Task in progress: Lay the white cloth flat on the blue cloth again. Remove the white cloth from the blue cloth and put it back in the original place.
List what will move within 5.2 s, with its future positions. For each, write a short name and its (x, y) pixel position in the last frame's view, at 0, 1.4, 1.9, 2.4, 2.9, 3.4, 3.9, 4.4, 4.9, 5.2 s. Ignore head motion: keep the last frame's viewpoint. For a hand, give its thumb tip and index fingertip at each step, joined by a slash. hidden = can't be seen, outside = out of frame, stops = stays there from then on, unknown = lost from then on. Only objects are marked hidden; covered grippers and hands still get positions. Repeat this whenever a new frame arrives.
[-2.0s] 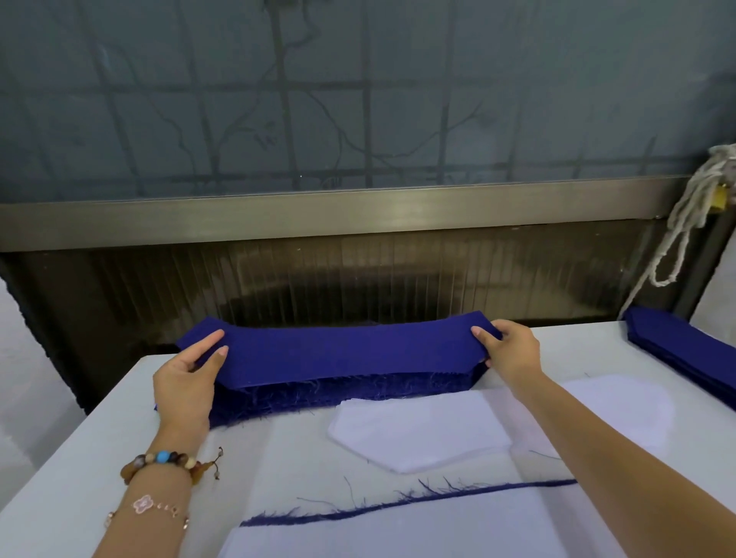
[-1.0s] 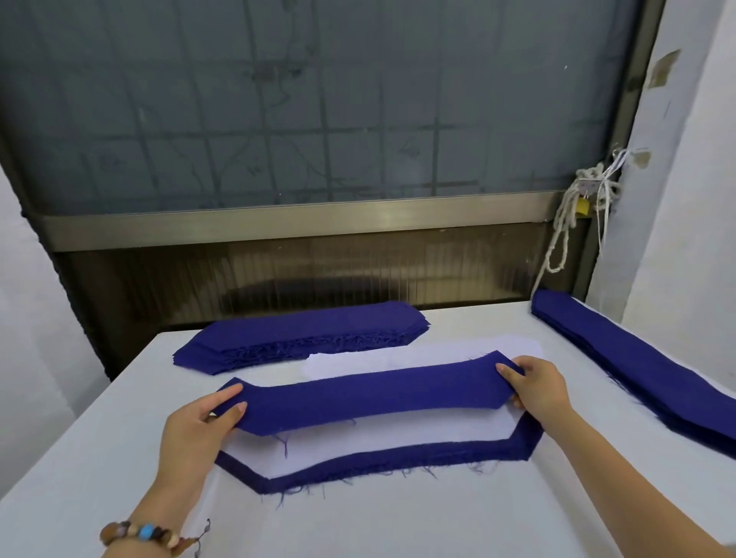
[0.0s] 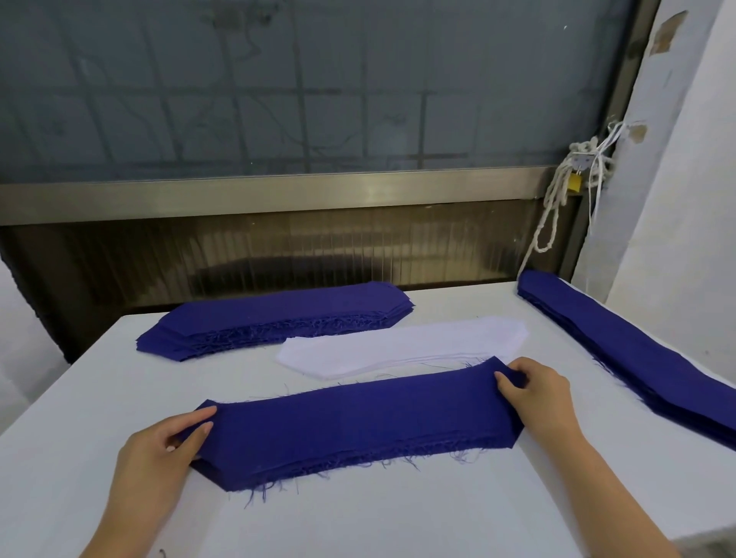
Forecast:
left hand: (209, 424)/(219, 409) (210, 425)/(227, 404) (221, 438)/(240, 426) (238, 405)/(250, 407) (227, 324)/(231, 310) (221, 321)/(226, 312) (218, 319)/(196, 302) (220, 320)/(180, 310) (201, 306)/(199, 293) (209, 306)/(209, 297)
right hand: (500, 376)/(503, 384) (490, 375)/(481, 372) (473, 390)/(464, 392) (396, 373)/(401, 375) (307, 319)/(302, 320) (270, 304)/(269, 297) (276, 308)/(276, 290) (279, 307)/(279, 290) (280, 306)/(278, 292) (278, 308)/(282, 279)

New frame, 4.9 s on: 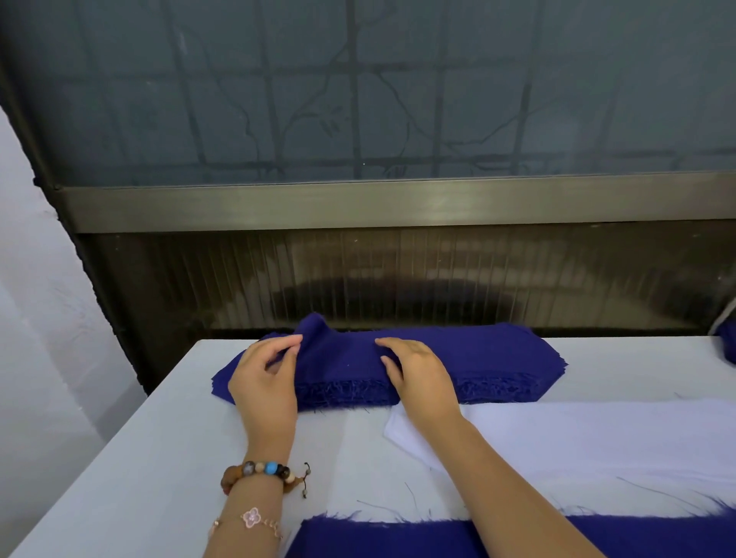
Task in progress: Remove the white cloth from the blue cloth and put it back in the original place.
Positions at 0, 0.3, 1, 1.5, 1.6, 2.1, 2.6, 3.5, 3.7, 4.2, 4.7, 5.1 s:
blue cloth piece: (385, 354) (383, 353) (384, 347) (392, 344) (395, 345) (403, 349) (411, 344) (490, 425) (518, 482) outside outside outside
left hand: (292, 348)/(291, 331) (301, 347)/(300, 334) (264, 343)/(267, 331) (260, 348)/(265, 343) (262, 349)/(257, 336) (284, 352)/(279, 331) (284, 360)/(273, 328) (301, 449)/(289, 398) (304, 504)/(290, 443) outside/(299, 508) outside/(305, 525) outside/(300, 522)
right hand: (386, 352)/(381, 330) (384, 354)/(389, 314) (420, 347)/(427, 324) (511, 342)/(525, 329) (522, 344)/(546, 336) (538, 336)/(549, 349) (559, 325)/(559, 332) (711, 408)/(722, 438) outside outside outside outside

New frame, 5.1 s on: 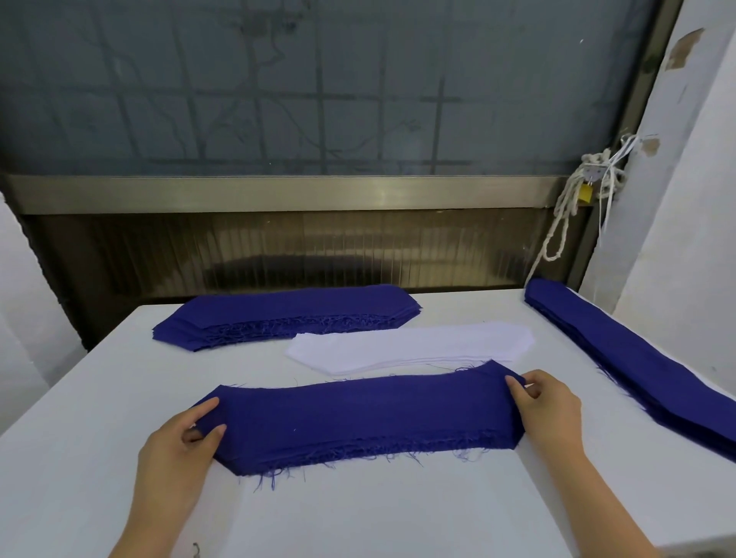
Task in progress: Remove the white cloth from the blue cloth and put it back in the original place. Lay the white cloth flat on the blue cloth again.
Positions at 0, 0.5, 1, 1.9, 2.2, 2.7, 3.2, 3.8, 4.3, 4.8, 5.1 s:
left hand: (220, 422)/(216, 394) (202, 425)/(209, 401) (200, 431)/(207, 403) (201, 440)/(208, 407) (224, 414)/(232, 376) (276, 425)/(281, 389) (303, 389)/(308, 386) (328, 337)/(335, 332) (340, 340)/(342, 333) (340, 338)/(322, 321) (334, 336)/(330, 324)
right hand: (512, 377)/(516, 389) (520, 385)/(520, 391) (523, 386)/(527, 391) (530, 391)/(512, 381) (501, 377)/(490, 366) (486, 389)/(472, 383) (475, 374)/(466, 375) (433, 338)/(427, 336) (389, 343)/(390, 336) (389, 342)/(389, 327) (389, 342)/(388, 331)

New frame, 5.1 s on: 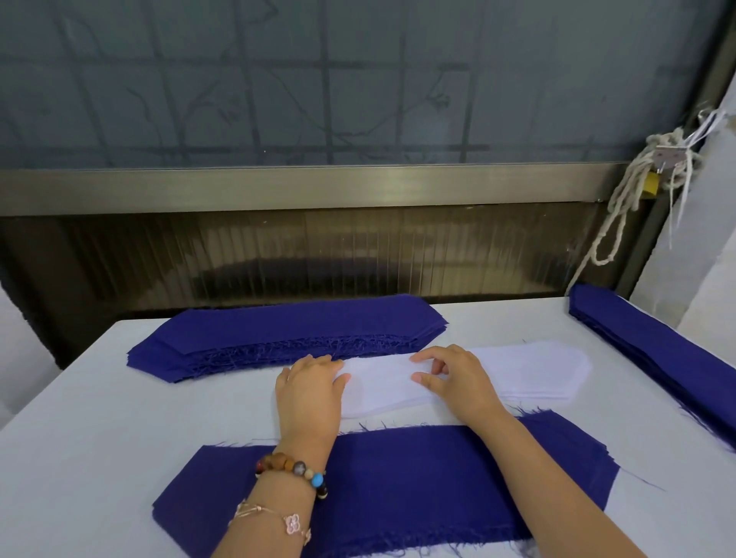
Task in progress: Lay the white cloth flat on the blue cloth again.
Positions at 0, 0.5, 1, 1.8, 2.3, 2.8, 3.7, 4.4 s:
white cloth piece: (452, 376) (452, 376) (453, 375) (449, 374) (444, 370) (439, 370) (440, 370) (434, 358)
left hand: (344, 364)/(340, 348) (346, 370)/(342, 367) (333, 360)/(338, 347) (341, 352)/(342, 346) (323, 374)/(342, 360) (316, 377)/(335, 361) (315, 368)/(319, 351) (307, 355)/(306, 336)
right hand: (412, 371)/(411, 356) (415, 371)/(412, 359) (415, 370)/(413, 358) (418, 366)/(418, 346) (422, 362)/(405, 341) (487, 359)/(496, 347) (571, 345)/(582, 347) (572, 340)/(583, 343)

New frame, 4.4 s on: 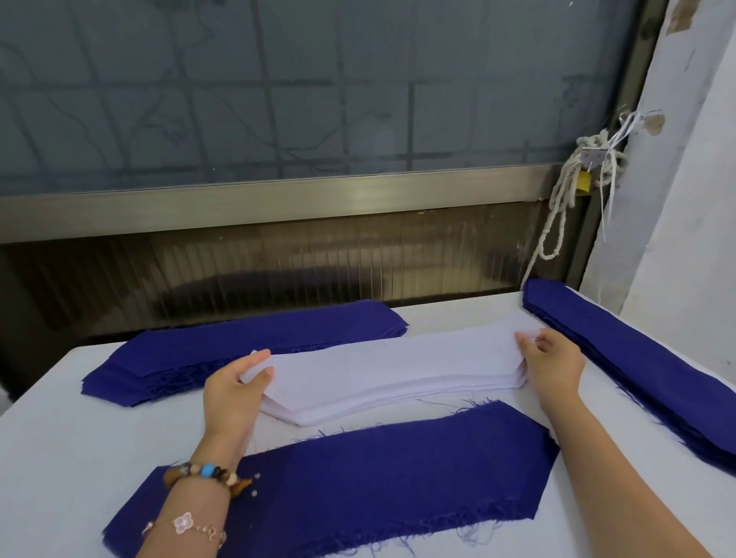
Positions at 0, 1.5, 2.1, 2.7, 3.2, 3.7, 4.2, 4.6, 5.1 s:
white cloth piece: (391, 360) (341, 466) (342, 472) (344, 472) (343, 472) (340, 473) stops
left hand: (266, 368)/(265, 349) (163, 491)/(170, 464) (163, 498)/(171, 469) (144, 498)/(165, 469) (137, 500)/(144, 476) (140, 491)/(142, 472) (213, 519)/(207, 491) (206, 508)/(210, 496) (273, 411)/(280, 414)
right hand: (520, 333)/(531, 334) (508, 415)/(517, 431) (509, 429)/(517, 438) (514, 425)/(518, 426) (514, 421)/(521, 417) (512, 414)/(525, 402) (461, 454)/(470, 451) (465, 447)/(476, 458) (395, 395)/(396, 396)

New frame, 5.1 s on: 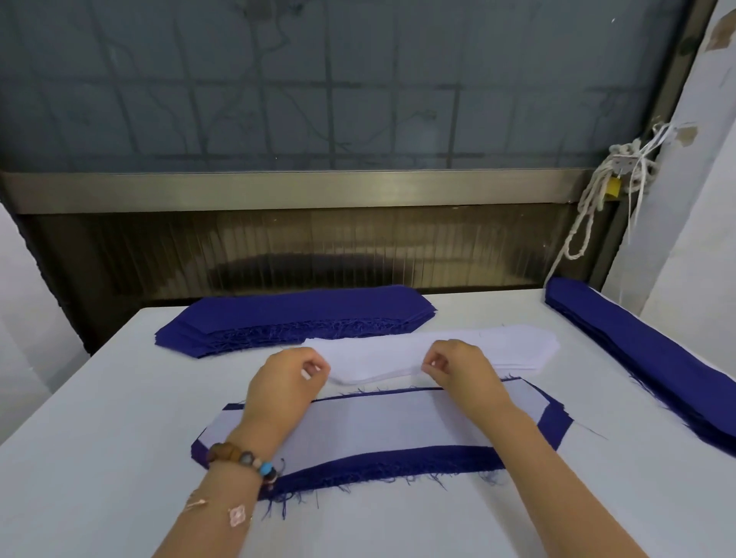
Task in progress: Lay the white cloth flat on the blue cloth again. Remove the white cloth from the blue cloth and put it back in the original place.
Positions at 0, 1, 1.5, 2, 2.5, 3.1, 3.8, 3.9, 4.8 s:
left hand: (323, 368)/(329, 370) (335, 343)/(318, 330) (327, 346)/(328, 341) (314, 334)/(297, 337) (306, 326)/(296, 329) (312, 331)/(301, 327) (326, 320)/(320, 322) (325, 319)/(311, 317) (332, 328)/(338, 316)
right hand: (427, 365)/(427, 366) (362, 351)/(363, 334) (362, 353)/(363, 342) (363, 350)/(370, 352) (361, 348)/(368, 350) (371, 338)/(372, 345) (374, 333)/(374, 337) (376, 331)/(374, 335) (370, 337)/(372, 339)

